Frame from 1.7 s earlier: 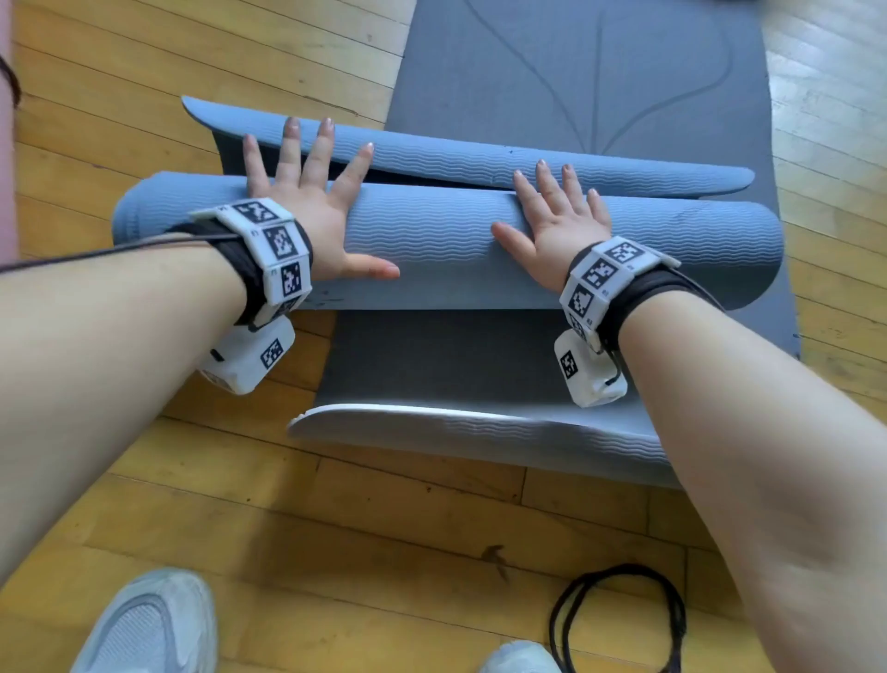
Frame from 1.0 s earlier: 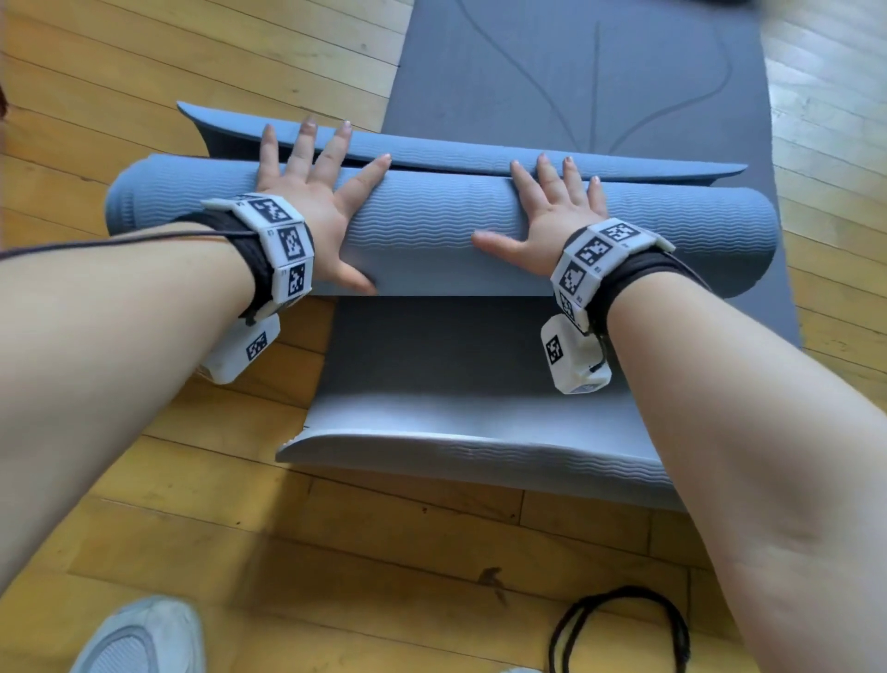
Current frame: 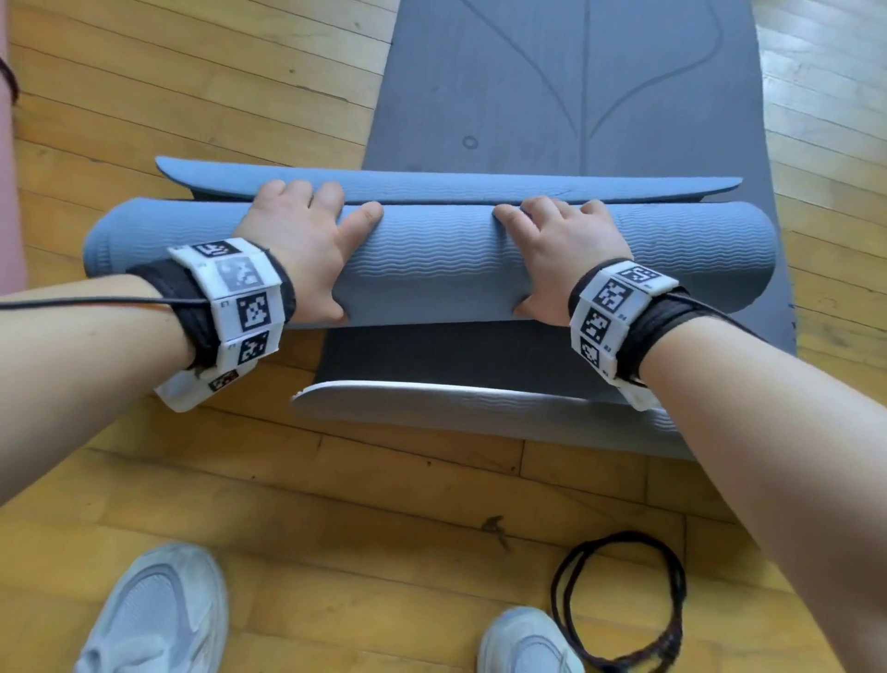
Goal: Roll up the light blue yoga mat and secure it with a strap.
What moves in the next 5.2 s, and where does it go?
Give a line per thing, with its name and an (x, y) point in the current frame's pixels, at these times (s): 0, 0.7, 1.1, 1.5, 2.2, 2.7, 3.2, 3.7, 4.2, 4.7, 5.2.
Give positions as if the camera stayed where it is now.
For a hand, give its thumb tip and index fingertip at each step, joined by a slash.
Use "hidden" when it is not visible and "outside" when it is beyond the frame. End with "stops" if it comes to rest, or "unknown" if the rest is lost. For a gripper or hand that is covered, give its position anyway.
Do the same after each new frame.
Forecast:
light blue yoga mat: (432, 261) (433, 210) (433, 193) (429, 239) (519, 409) (547, 419) (540, 400) (544, 396) (541, 398) (610, 408) (624, 365)
black elastic loop strap: (618, 602) (618, 602) (618, 602) (618, 602) (618, 602) (618, 602) (618, 602) (705, 596) outside (859, 531) outside
left hand: (353, 309)/(371, 201) (387, 265)/(385, 159) (356, 253)/(383, 132) (344, 299)/(370, 175) (427, 476)/(474, 344) (539, 449)/(566, 340) (545, 454)/(555, 332) (548, 456)/(555, 334) (545, 454)/(550, 333) (607, 466)/(660, 330) (608, 438)/(652, 267)
right hand: (515, 308)/(504, 204) (517, 203)/(511, 153) (535, 265)/(510, 136) (538, 270)/(505, 169) (640, 461)/(611, 348) (698, 480)/(701, 444) (657, 567)/(663, 527) (756, 580)/(776, 589) outside (843, 483)/(823, 478) outside

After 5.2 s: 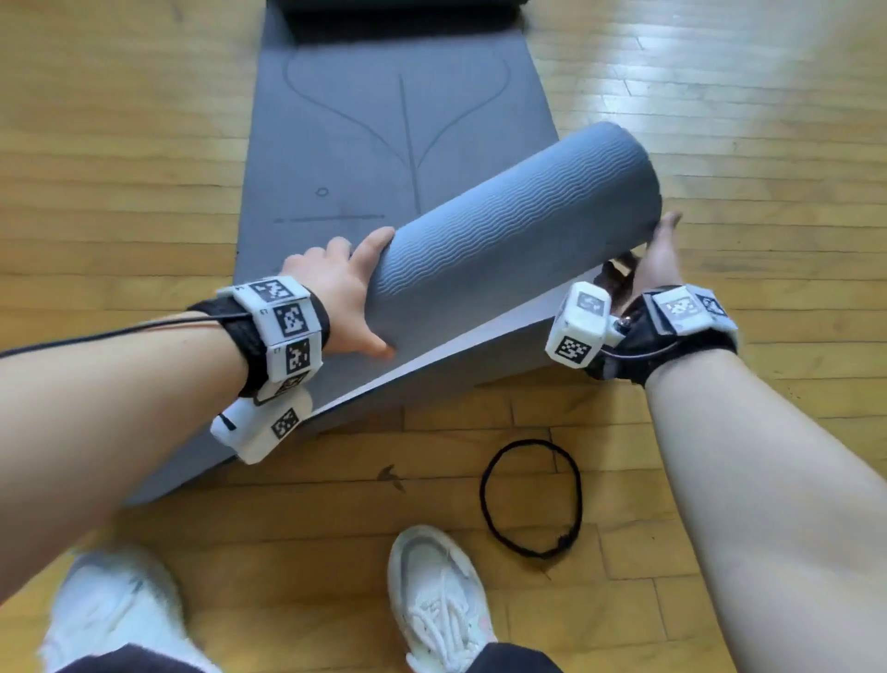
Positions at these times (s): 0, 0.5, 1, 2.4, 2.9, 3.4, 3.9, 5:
light blue yoga mat: (395, 298) outside hidden hidden hidden hidden hidden hidden
black elastic loop strap: (619, 269) outside hidden hidden hidden hidden hidden hidden
left hand: (394, 350)/(387, 227) outside unknown

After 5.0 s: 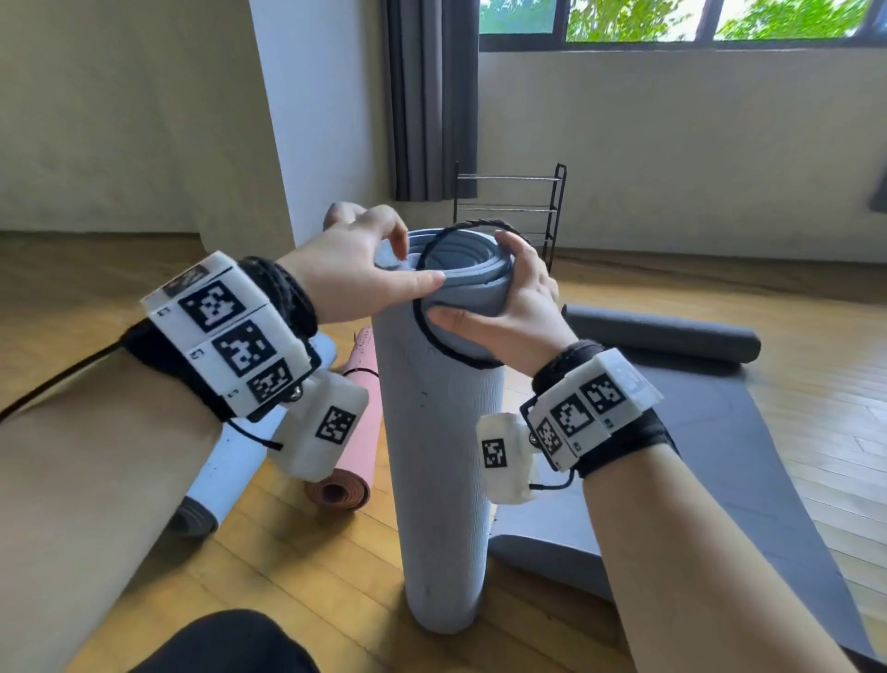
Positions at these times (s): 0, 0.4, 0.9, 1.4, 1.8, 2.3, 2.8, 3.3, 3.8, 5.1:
light blue yoga mat: (441, 423) (457, 425) (454, 428) (457, 428) (455, 428) (455, 420) (448, 414) (444, 410) (447, 412) (459, 408)
black elastic loop strap: (468, 293) (473, 295) (461, 292) (463, 299) (462, 338) (461, 310) (458, 325) (451, 338) (458, 355) (465, 390)
left hand: (442, 265)/(408, 254) (423, 266)/(422, 264) (370, 238)/(376, 251) (382, 235)/(389, 245) (377, 258)/(397, 238) (401, 220)/(402, 252) (436, 304)/(409, 269) (430, 315)/(404, 278) (442, 337)/(397, 298) (451, 383)/(421, 335)
right hand: (434, 309)/(495, 231) (494, 248)/(503, 252) (551, 203)/(509, 250) (561, 219)/(519, 248) (558, 232)/(498, 270) (536, 244)/(493, 250) (477, 322)/(486, 291) (462, 336)/(508, 288) (471, 342)/(515, 289) (472, 384)/(514, 329)

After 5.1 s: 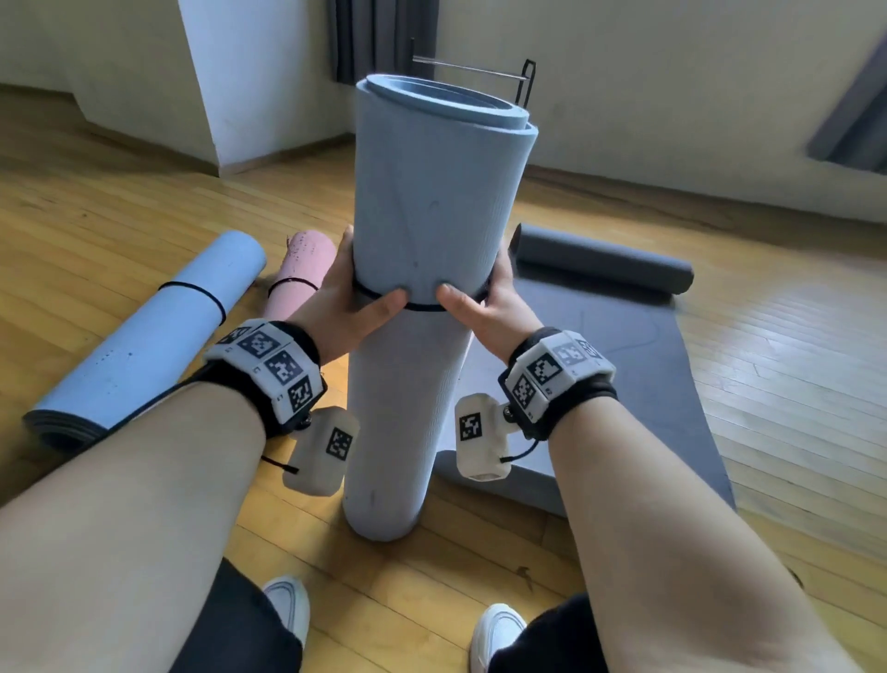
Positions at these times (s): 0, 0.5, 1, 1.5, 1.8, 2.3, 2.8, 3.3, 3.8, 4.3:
light blue yoga mat: (413, 326) (412, 327) (410, 325) (410, 323) (399, 322) (402, 321) (398, 321) (399, 322) (383, 290) (366, 340)
black elastic loop strap: (421, 305) (409, 316) (407, 332) (411, 343) (399, 353) (399, 377) (399, 384) (394, 386) (384, 292) (360, 304)
left hand: (406, 296)/(370, 236) (413, 303)/(376, 253) (404, 328)/(383, 257) (401, 339)/(376, 270) (390, 323)/(349, 258) (387, 345)/(344, 271) (376, 385)/(354, 302) (375, 394)/(334, 320) (373, 362)/(337, 318) (359, 461)/(345, 403)
right hand: (430, 298)/(482, 237) (432, 320)/(489, 252) (428, 327)/(486, 266) (423, 330)/(484, 263) (428, 327)/(492, 268) (421, 357)/(476, 285) (411, 372)/(473, 299) (408, 400)/(469, 325) (398, 409)/(429, 358) (391, 466)/(403, 411)

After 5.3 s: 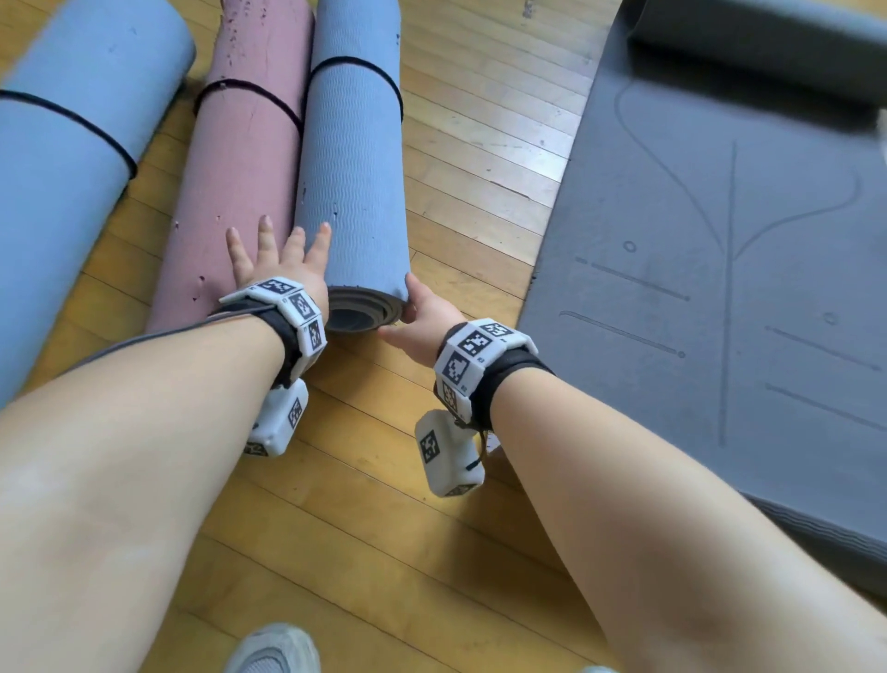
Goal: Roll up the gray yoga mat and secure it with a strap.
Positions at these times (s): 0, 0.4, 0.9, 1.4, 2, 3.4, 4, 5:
light blue yoga mat: (355, 146) (480, 295) stops
gray yoga mat: (729, 250) (729, 250) (729, 250) (729, 250) (723, 303) (700, 316) (697, 319) (697, 336)
left hand: (296, 297)/(325, 222) (476, 332)/(469, 252) (692, 501)/(732, 417) (601, 554)/(646, 486) (602, 506)/(643, 495) (605, 473)/(595, 466) (609, 511)/(632, 448) (578, 522)/(624, 483)
right hand: (384, 331)/(401, 286) (560, 386)/(571, 305) outside (739, 596)/(730, 513) (782, 589)/(739, 516) (739, 562)/(732, 521) (729, 525)/(734, 484) (718, 607)/(743, 532)

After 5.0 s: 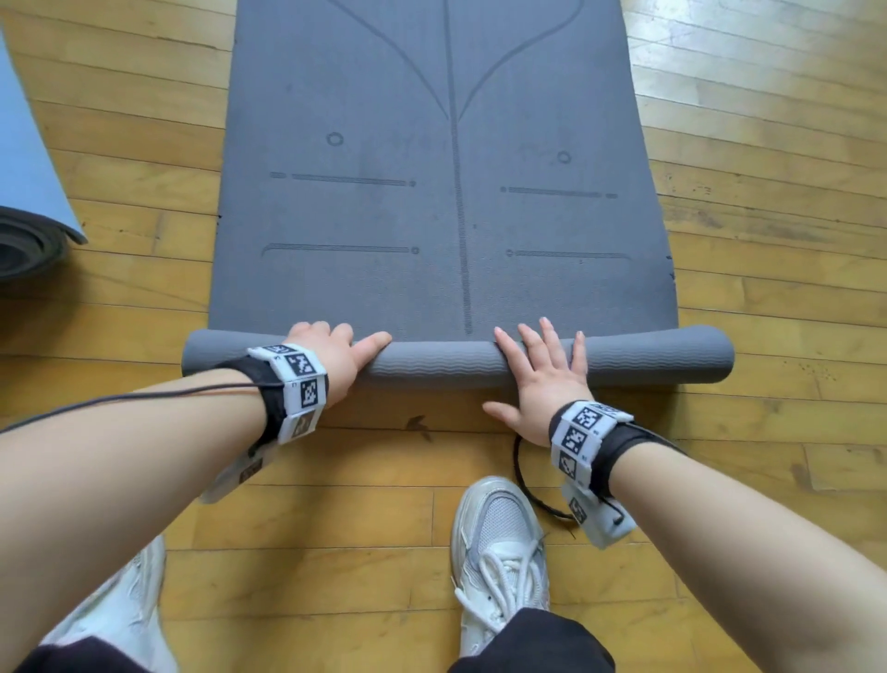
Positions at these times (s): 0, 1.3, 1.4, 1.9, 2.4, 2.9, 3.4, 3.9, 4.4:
gray yoga mat: (455, 160) (454, 158) (453, 156) (451, 144) (453, 144) (453, 131) (452, 127) (456, 136) (468, 177)
left hand: (349, 377)/(389, 325) (384, 370)/(375, 287) (380, 373)/(374, 292) (371, 353)/(374, 269) (363, 350)/(366, 266) (353, 331)/(367, 243) (351, 314)/(368, 217) (354, 325)/(371, 264) (377, 398)/(396, 326)
right hand: (484, 396)/(496, 325) (476, 346)/(496, 285) (475, 342)/(496, 283) (472, 335)/(499, 265) (469, 325)/(491, 254) (471, 315)/(494, 238) (471, 303)/(489, 210) (509, 317)/(500, 255) (526, 381)/(510, 319)

